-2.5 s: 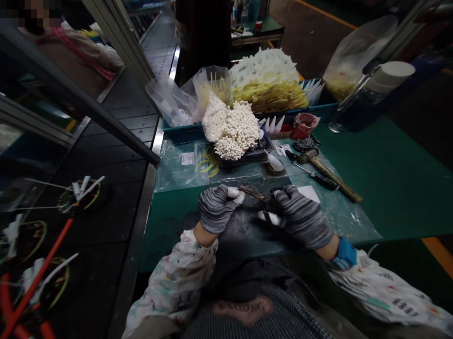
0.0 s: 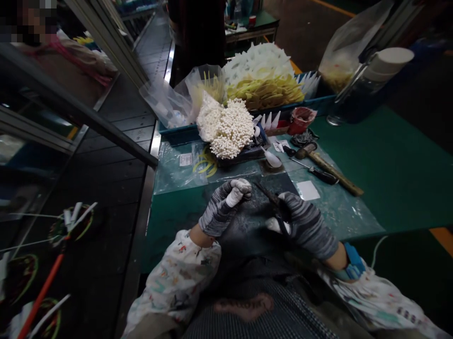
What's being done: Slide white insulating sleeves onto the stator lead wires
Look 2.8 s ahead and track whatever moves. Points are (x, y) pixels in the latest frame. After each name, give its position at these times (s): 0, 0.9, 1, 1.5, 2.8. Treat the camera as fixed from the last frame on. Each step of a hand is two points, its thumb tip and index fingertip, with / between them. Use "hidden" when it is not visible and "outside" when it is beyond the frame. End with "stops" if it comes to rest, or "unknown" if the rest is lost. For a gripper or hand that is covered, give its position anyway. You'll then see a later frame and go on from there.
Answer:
left hand: (246, 190)/(244, 194) (250, 194)/(251, 194) (250, 194)/(252, 194) (249, 194)/(253, 194) (249, 195)/(253, 201)
right hand: (265, 215)/(271, 200) (257, 215)/(266, 198) (258, 215)/(267, 198) (262, 215)/(268, 197) (395, 158)/(382, 176)

